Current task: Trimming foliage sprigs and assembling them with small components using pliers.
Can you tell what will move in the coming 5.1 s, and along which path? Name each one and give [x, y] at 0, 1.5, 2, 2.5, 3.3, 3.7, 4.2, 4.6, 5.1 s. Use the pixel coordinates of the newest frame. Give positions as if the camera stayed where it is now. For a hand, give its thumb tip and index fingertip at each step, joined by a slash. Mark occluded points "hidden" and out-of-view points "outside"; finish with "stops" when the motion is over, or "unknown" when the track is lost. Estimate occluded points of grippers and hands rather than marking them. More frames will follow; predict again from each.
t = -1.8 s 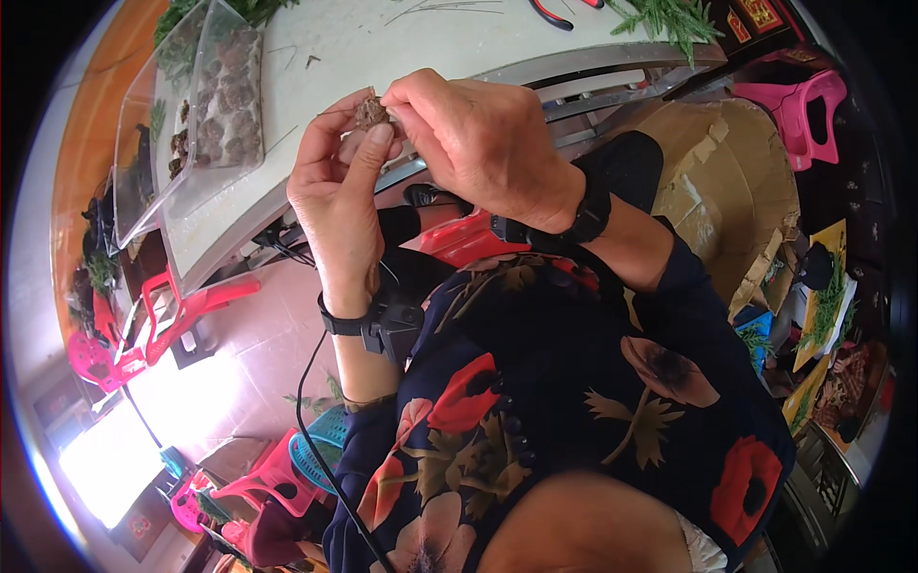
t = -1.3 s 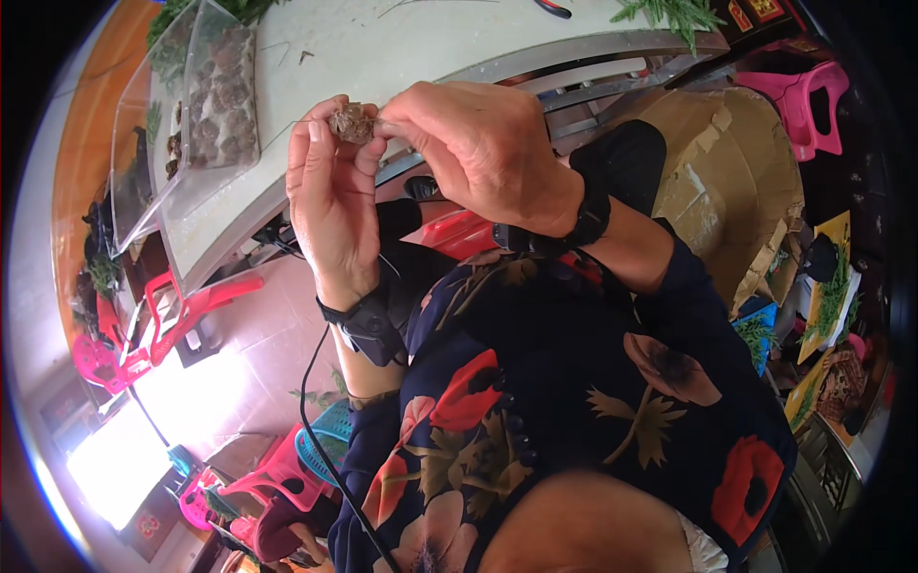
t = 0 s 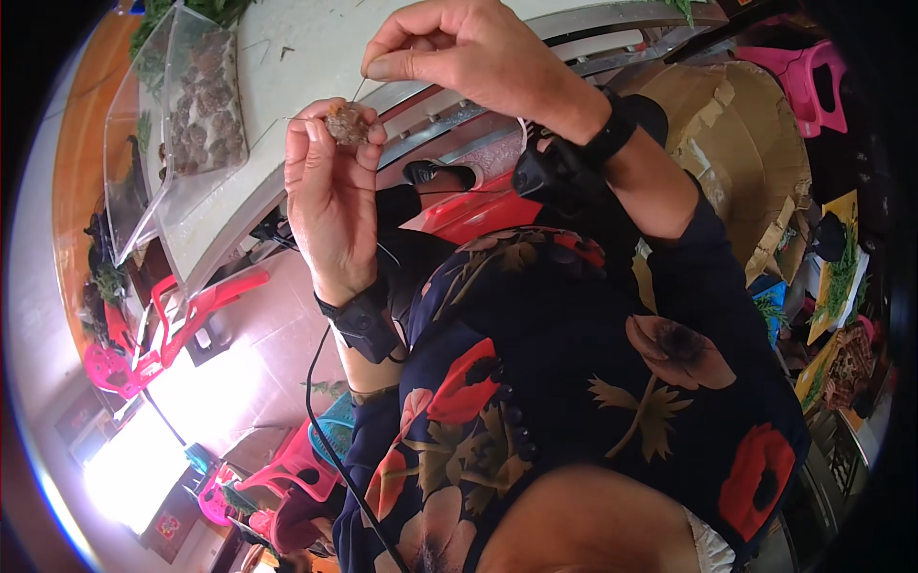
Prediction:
small brown pine cone: [346, 125] [378, 139] [400, 138] [391, 142] [376, 148] [403, 145] hidden hidden hidden
thin metal wire: [356, 93] [368, 87] [387, 93] [378, 88] [365, 98] [398, 109] [416, 79] [330, 139] [259, 205]
left hand: [302, 126]/[332, 102] [361, 120]/[394, 118] [382, 124]/[414, 125] [380, 122]/[399, 130] [361, 132]/[382, 144] [391, 128]/[409, 133] [410, 101]/[414, 107] [367, 136]/[382, 138] [266, 231]/[281, 229]
right hand: [386, 74]/[380, 75] [382, 94]/[371, 109] [398, 110]/[400, 111] [395, 106]/[402, 103] [388, 113]/[385, 108] [419, 97]/[409, 82] [449, 82]/[438, 71] [365, 119]/[372, 115] [278, 214]/[267, 213]

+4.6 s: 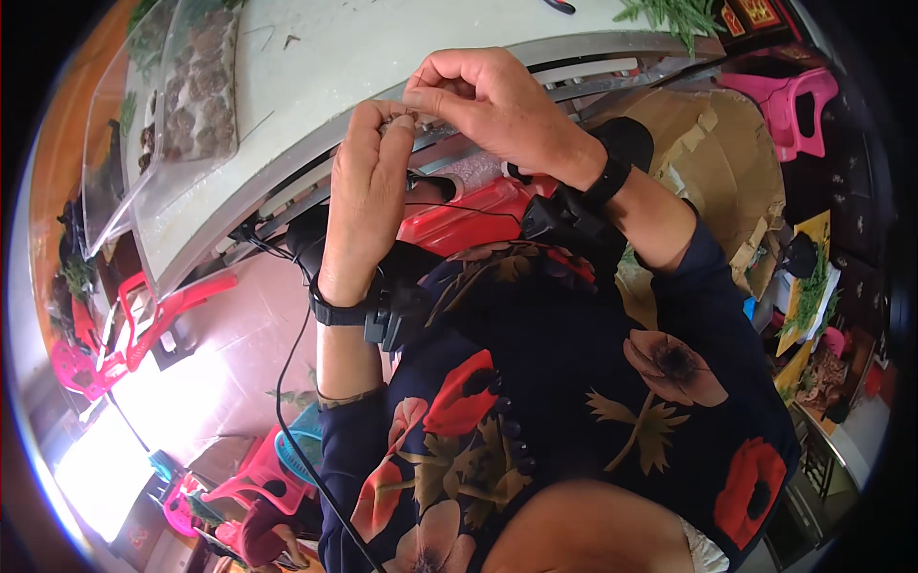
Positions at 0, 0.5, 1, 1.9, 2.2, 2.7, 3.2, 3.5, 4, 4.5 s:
thin metal wire: [360, 122] [261, 191] [301, 138] [420, 31] hidden hidden hidden outside hidden hidden
left hand: [404, 124]/[414, 130] [265, 222]/[283, 221] [216, 274]/[231, 282] [414, 66]/[432, 84] outside/[419, 20] outside outside outside unknown
right hand: [406, 105]/[409, 104] [283, 203]/[270, 200] [221, 270]/[203, 279] [476, 39]/[451, 14] outside outside outside outside outside outside

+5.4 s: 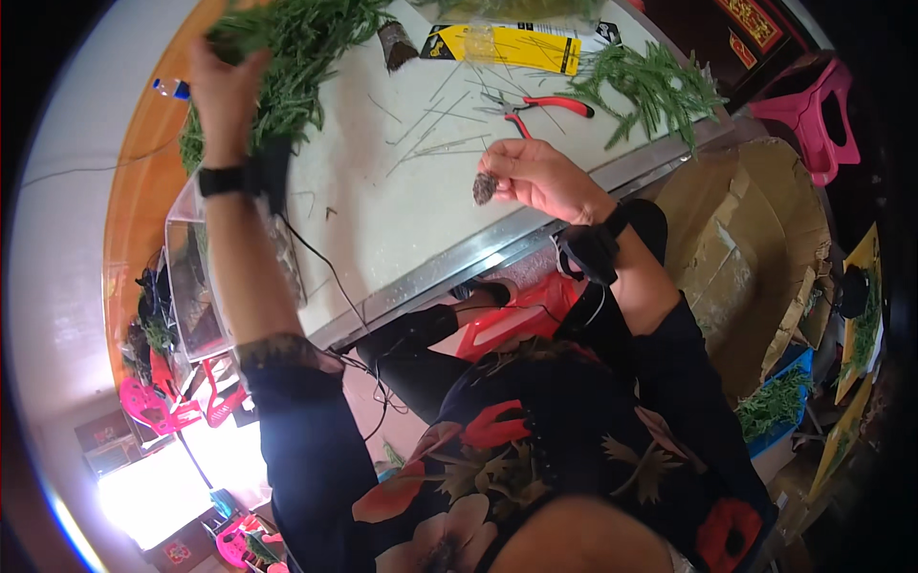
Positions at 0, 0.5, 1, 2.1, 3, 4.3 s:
small brown pine cone: [485, 188] [492, 218] [411, 288] [365, 374] [384, 306] [377, 305]
branched green foliage sprig: hidden hidden [320, 325] [346, 345] [338, 325] [306, 313]
small bunch of green sprigs: [241, 34] [359, 143] stops
left hand: [263, 46]/[231, 32] [288, 185]/[271, 181] [296, 340]/[313, 296] [340, 370]/[330, 353] [334, 340]/[326, 332] [297, 336]/[302, 327]
right hand: [493, 160]/[488, 170] [503, 189]/[495, 201] [421, 266]/[413, 270] [359, 367]/[362, 353] [385, 302]/[385, 289] [380, 300]/[380, 292]

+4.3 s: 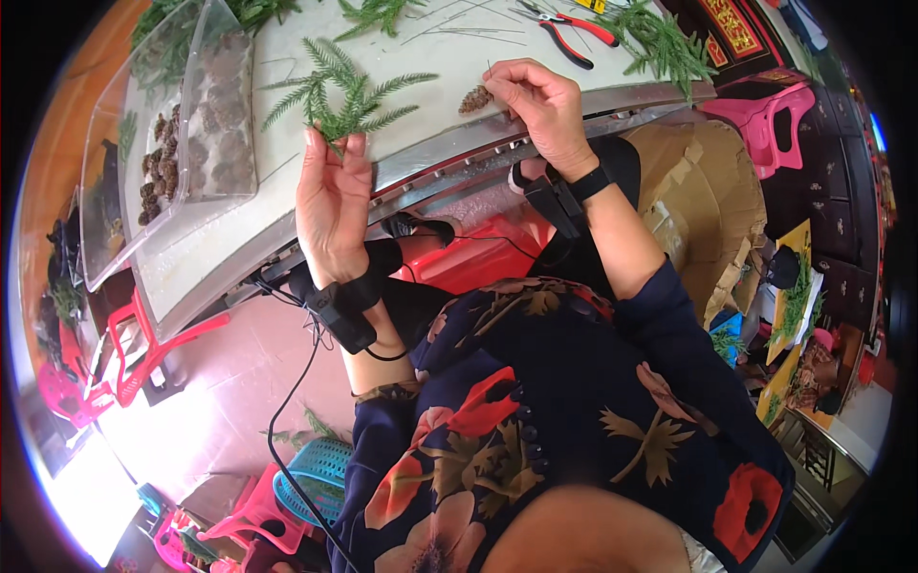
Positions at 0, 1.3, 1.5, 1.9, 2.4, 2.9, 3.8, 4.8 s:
small brown pine cone: [476, 99] [481, 122] [490, 130] [518, 131] [537, 143] [541, 156] [570, 141] [571, 164]
thin metal wire: hidden [467, 84] hidden hidden hidden hidden [555, 123] [554, 150]
branched green foliage sprig: [344, 97] [445, 68] [479, 67] [517, 71] [538, 88] [546, 108] [559, 105] [536, 122]
left hand: [308, 139]/[321, 126] [425, 96]/[400, 86] [456, 97]/[431, 81] [464, 87]/[472, 84] [488, 116]/[499, 103] [509, 127]/[514, 121] [511, 129]/[520, 126] [481, 136]/[497, 131]
right hand: [491, 88]/[489, 81] [490, 96]/[487, 91] [493, 100]/[498, 95] [524, 100]/[528, 100] [544, 112]/[548, 108] [551, 133]/[561, 129] [566, 155]/[572, 128] [569, 179]/[572, 152]

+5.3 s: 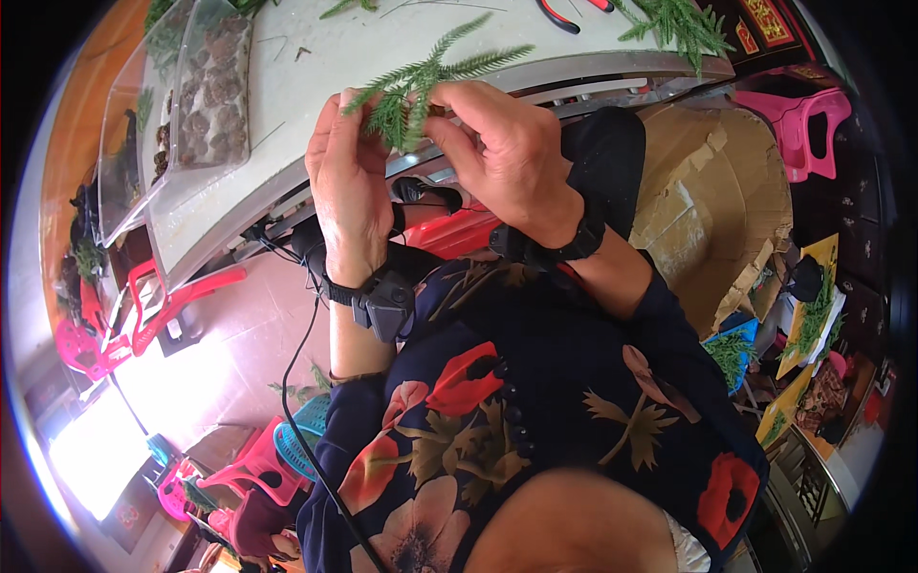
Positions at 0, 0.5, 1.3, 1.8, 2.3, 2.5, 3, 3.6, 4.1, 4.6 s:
small brown pine cone: [426, 114] [430, 118] [434, 120] [464, 137] [462, 169] [471, 172] [474, 176] [459, 189] [447, 201] hidden
branched green foliage sprig: [416, 83] [417, 92] [425, 88] [501, 126] [504, 158] [509, 165] [511, 159] [487, 161] [485, 188] [485, 164]
left hand: [351, 100]/[365, 88] [383, 103]/[398, 90] [409, 102]/[411, 105] [454, 109]/[463, 108] [463, 117]/[482, 119] [479, 133]/[488, 142] [479, 120]/[494, 128] [454, 128]/[471, 133] [452, 132]/[471, 136] [453, 122]/[468, 130]
right hand: [427, 123]/[423, 93] [431, 131]/[438, 101] [433, 66]/[421, 39] [462, 87]/[454, 84] [492, 102]/[479, 94] [495, 114]/[478, 107] [528, 100]/[504, 89] [495, 90]/[499, 78] [505, 140]/[494, 113] [488, 105]/[481, 88]

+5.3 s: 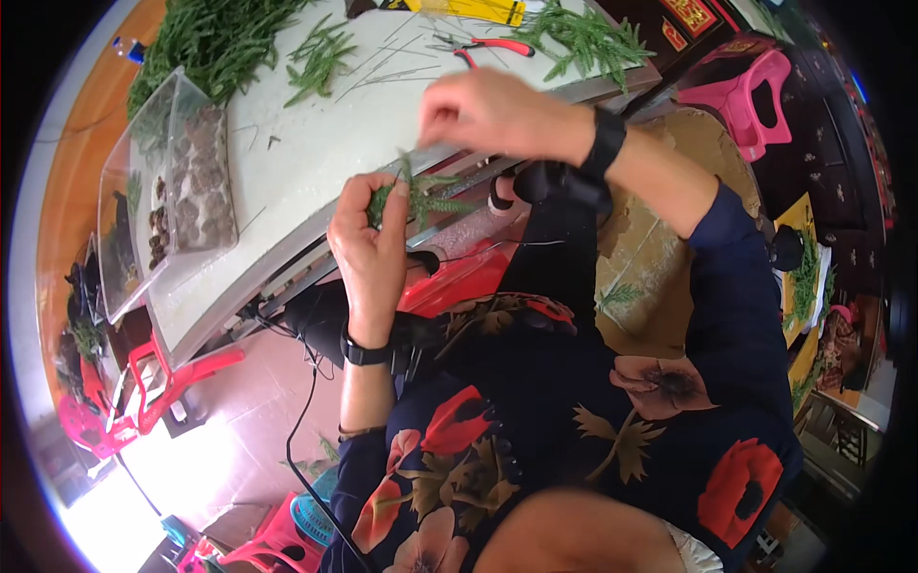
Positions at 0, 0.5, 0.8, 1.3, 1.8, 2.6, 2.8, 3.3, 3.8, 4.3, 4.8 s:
small brown pine cone: hidden hidden hidden hidden [350, 225] hidden hidden hidden hidden [364, 240] hidden
thin metal wire: hidden [352, 172] [321, 175] [328, 177] [335, 179] hidden hidden hidden hidden hidden hidden
branched green foliage sprig: [417, 196] [381, 196] [352, 196] [359, 198] [364, 197] [356, 211] [355, 210] [362, 217] [364, 214] [397, 230] [361, 220]
red and black pliers: [480, 47] [468, 47] [418, 88] [389, 172] [387, 174] [388, 194] [390, 197] [389, 211] [391, 204] [392, 198] [392, 213]
left hand: [400, 191]/[394, 192] [359, 182]/[358, 173] [329, 186]/[333, 179] [335, 186]/[338, 177] [341, 194]/[346, 180] [338, 201]/[336, 191] [341, 205]/[331, 197] [336, 210]/[338, 198] [341, 209]/[343, 196] [349, 209]/[365, 202] [331, 226]/[342, 216]
right hand: [430, 141]/[443, 125] [483, 66]/[495, 39] [440, 98]/[446, 77] [427, 174]/[425, 147] [415, 180]/[427, 159] [409, 207]/[427, 189] [414, 209]/[430, 191] [410, 225]/[421, 202] [411, 216]/[426, 194] [436, 155]/[430, 133] [434, 220]/[430, 196]

